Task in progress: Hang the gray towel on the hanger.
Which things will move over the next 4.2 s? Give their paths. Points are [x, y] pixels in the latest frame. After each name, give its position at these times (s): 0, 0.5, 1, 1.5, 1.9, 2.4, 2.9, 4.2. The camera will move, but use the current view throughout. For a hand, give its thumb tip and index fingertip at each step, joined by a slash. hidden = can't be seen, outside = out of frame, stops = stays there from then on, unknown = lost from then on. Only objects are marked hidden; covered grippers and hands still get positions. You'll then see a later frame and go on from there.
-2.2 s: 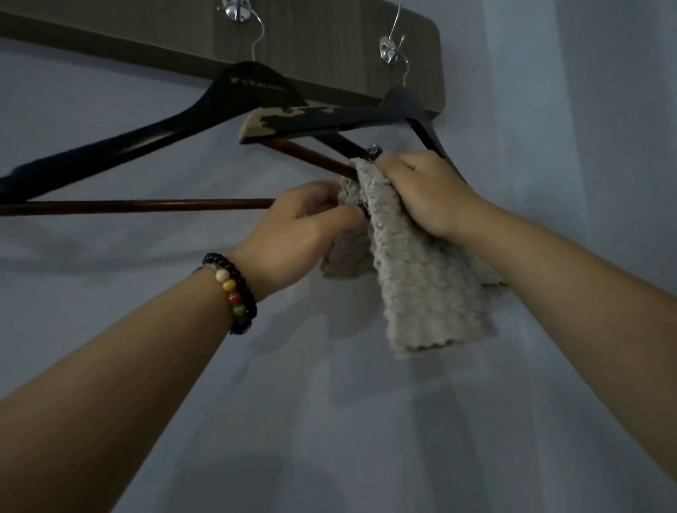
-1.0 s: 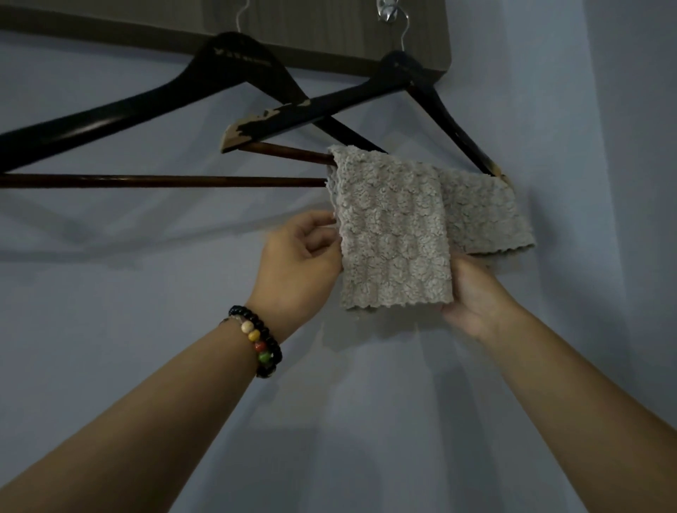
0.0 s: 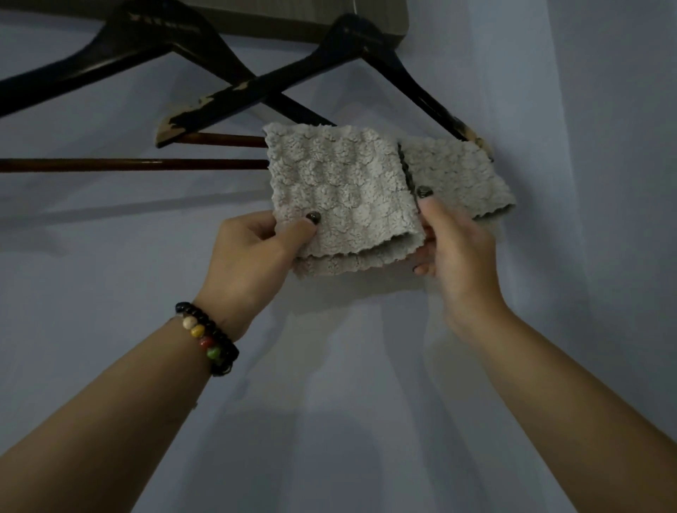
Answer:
gray textured towel: [341, 194] [350, 191] [328, 186] [332, 186] [338, 194] [331, 189] [347, 189] [364, 192]
left hand: [312, 215]/[325, 225] [337, 248]/[340, 231] [316, 254]/[325, 229] [300, 251]/[310, 236] [311, 226]/[315, 233] [318, 221]/[295, 213] [335, 206]/[327, 191] [301, 131]/[283, 130]
right hand: [420, 197]/[411, 230] [405, 230]/[417, 197] [348, 225]/[347, 215] [375, 219]/[357, 217] [375, 238]/[356, 230] [414, 231]/[390, 213] [375, 196]/[363, 202] [390, 200]/[383, 199]

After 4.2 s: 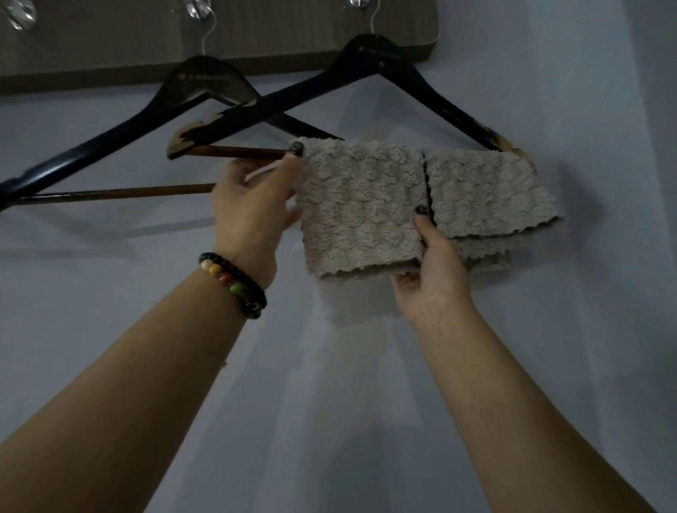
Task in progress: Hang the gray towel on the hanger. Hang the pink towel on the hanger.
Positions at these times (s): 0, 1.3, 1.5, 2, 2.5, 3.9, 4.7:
gray textured towel: [363, 208] [325, 220] [325, 220] [325, 220] hidden hidden hidden
left hand: [294, 155]/[286, 155] outside unknown
right hand: [403, 215]/[402, 214] outside unknown

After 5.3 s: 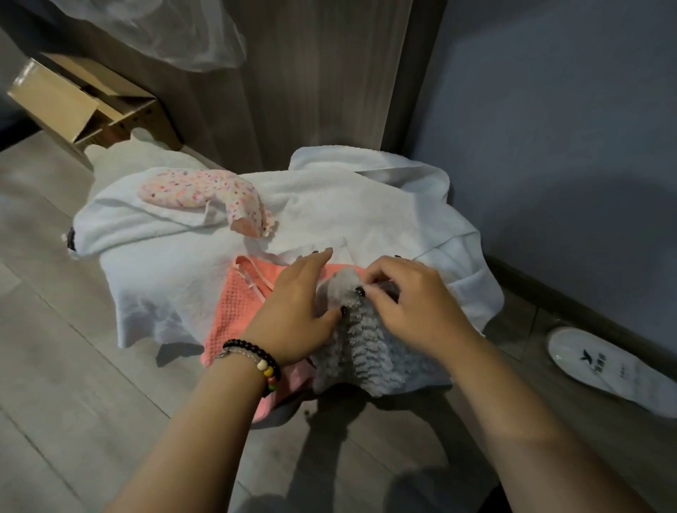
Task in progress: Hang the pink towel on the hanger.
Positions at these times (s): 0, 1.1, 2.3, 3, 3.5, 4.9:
gray textured towel: [368, 341] [354, 305] hidden hidden hidden hidden
pink speckled towel: [212, 195] [272, 211] hidden hidden hidden hidden
left hand: [342, 302]/[334, 248] [276, 194]/[276, 183] unknown
right hand: [366, 285]/[364, 285] [403, 250]/[437, 224] unknown

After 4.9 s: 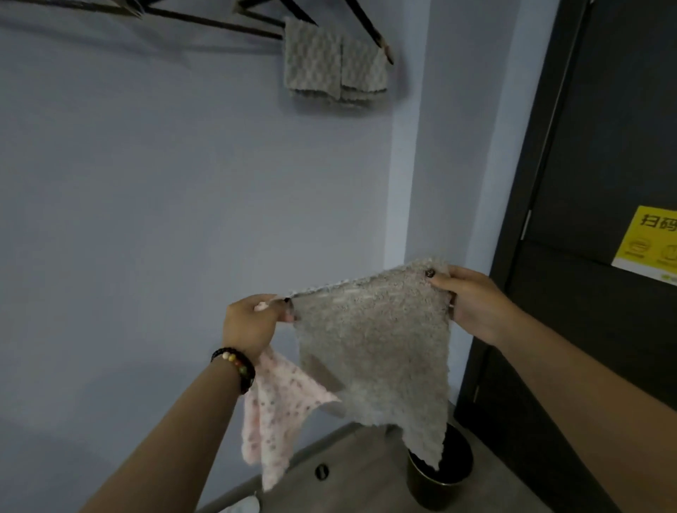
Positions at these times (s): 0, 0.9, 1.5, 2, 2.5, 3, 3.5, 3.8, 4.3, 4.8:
gray textured towel: [379, 344] [404, 271] [423, 256] [406, 257] [391, 233] [411, 240] [420, 240] [419, 243] [389, 239] [392, 235]
pink speckled towel: [277, 407] [359, 272] [381, 259] [375, 275] [365, 255] [377, 248] [390, 269] [387, 269] [359, 257] [368, 256]
left hand: [285, 300]/[289, 307] [372, 217]/[369, 220] [383, 199]/[380, 206] [366, 211]/[374, 211] [369, 201]/[372, 198] [384, 198]/[386, 193] [404, 217]/[399, 229] [402, 215]/[390, 228] [371, 199]/[358, 190] [376, 184]/[365, 196]
right hand: [426, 278]/[419, 276] [414, 222]/[405, 220] [420, 221]/[413, 220] [392, 217]/[394, 222] [383, 199]/[383, 186] [398, 201]/[397, 195] [411, 199]/[415, 198] [411, 199]/[412, 197] [402, 190]/[404, 189] [390, 194]/[391, 192]

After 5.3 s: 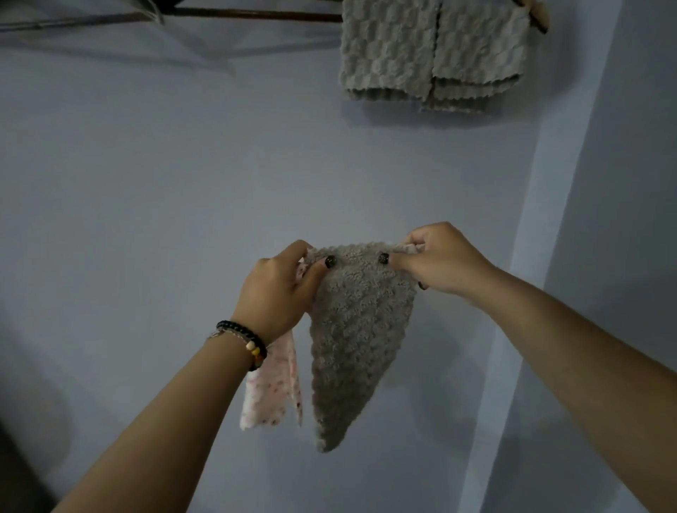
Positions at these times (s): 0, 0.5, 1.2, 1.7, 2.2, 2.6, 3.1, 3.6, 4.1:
gray textured towel: [358, 333] [303, 256] [326, 118] [343, 63] [277, 81] [281, 82] [310, 64] [308, 75] [285, 58]
pink speckled towel: [272, 383] [234, 305] [258, 184] [272, 140] [240, 142] [180, 103] [246, 76] [158, 20] [112, 26]
black wooden hanger with logo: [259, 15] [259, 15] [259, 15] [259, 15] [259, 15] outside outside outside outside
left hand: [326, 257]/[306, 271] [258, 190]/[266, 193] [267, 56]/[267, 46] outside [243, 5]/[255, 25] outside outside outside outside
right hand: [384, 255]/[404, 266] [339, 180]/[331, 185] [342, 91]/[323, 33] [349, 30]/outside [289, 71]/[290, 3] [287, 55]/outside [320, 49]/outside [317, 62]/outside [301, 43]/outside

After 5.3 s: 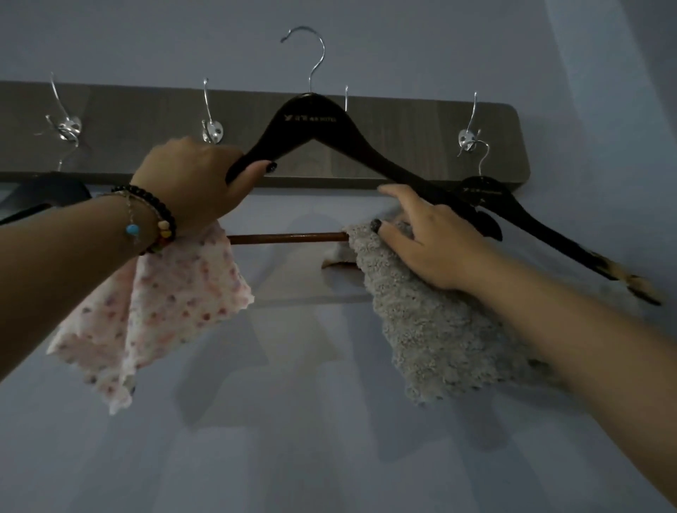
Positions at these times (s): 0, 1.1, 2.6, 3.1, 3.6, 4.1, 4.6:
gray textured towel: [434, 323] [286, 356] [256, 359] [257, 334] [265, 339] stops
pink speckled towel: [153, 301] [25, 367] outside outside outside outside outside
black wooden hanger with logo: [311, 121] [203, 190] [192, 203] stops
left hand: [264, 166]/[230, 181] [150, 218]/[116, 220] [227, 345]/[228, 326] [229, 372]/[226, 386] [169, 331]/[180, 333] [182, 320]/[187, 324] [182, 428]/[218, 456]
right hand: [379, 221]/[377, 190] [242, 270]/[269, 276] [278, 364]/[269, 370] [290, 303]/[286, 306] [305, 316]/[303, 327] [320, 336]/[328, 328] outside

